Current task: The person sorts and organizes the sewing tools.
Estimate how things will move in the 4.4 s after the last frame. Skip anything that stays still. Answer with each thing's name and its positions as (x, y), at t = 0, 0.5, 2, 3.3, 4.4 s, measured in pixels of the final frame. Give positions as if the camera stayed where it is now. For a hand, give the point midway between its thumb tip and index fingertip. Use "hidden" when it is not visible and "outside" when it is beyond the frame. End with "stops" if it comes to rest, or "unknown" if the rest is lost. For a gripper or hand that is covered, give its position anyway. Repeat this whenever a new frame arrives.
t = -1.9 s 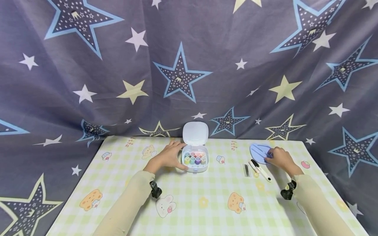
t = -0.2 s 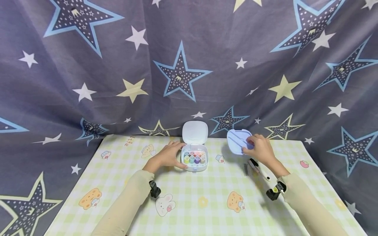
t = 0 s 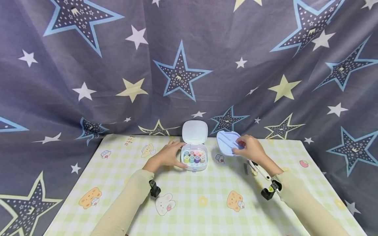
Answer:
blue divided insert tray: (229, 143) (211, 148) (193, 154) stops
right hand: (230, 146) (213, 151) (194, 156) stops

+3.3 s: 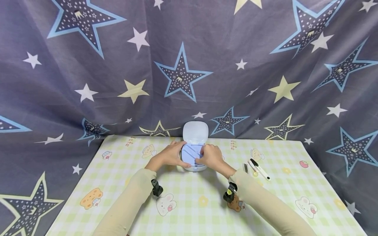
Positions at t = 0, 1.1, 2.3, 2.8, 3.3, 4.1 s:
right hand: (194, 157) (194, 159) (195, 160) (195, 160) (199, 152) (233, 140)

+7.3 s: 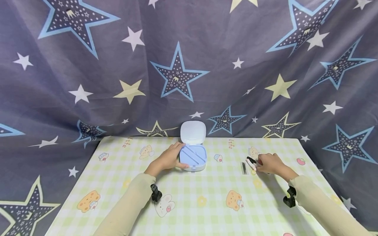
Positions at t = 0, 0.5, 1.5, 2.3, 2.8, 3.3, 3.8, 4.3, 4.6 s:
white thread snips with black cap: (255, 164) (256, 162) (238, 146) (212, 141) (200, 144) (195, 148) (192, 150) stops
right hand: (254, 166) (254, 164) (236, 147) (209, 141) (197, 146) (192, 150) (189, 152) stops

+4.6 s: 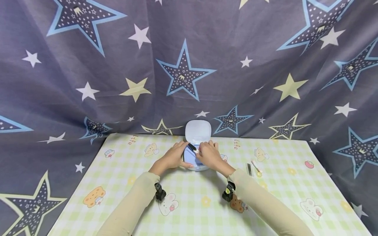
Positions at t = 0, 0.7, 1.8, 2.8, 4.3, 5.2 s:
right hand: (194, 154) (194, 154) (194, 154) (194, 153) (241, 151) (249, 162)

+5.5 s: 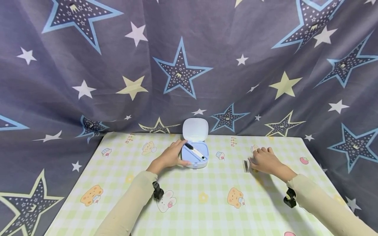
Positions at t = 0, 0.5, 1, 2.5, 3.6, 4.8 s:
small pink-white seam ripper: (250, 161) (250, 162) (250, 162) (249, 160) (231, 144) (206, 141)
right hand: (247, 160) (249, 163) (249, 163) (247, 162) (229, 146) (202, 142)

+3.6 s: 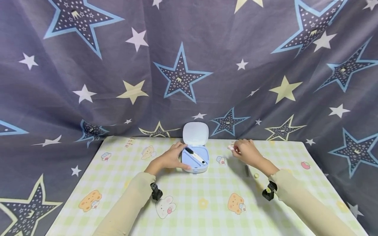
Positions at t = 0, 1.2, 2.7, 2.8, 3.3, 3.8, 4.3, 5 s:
small pink-white seam ripper: (232, 148) (206, 146) (197, 148) stops
right hand: (229, 150) (202, 146) (195, 148) stops

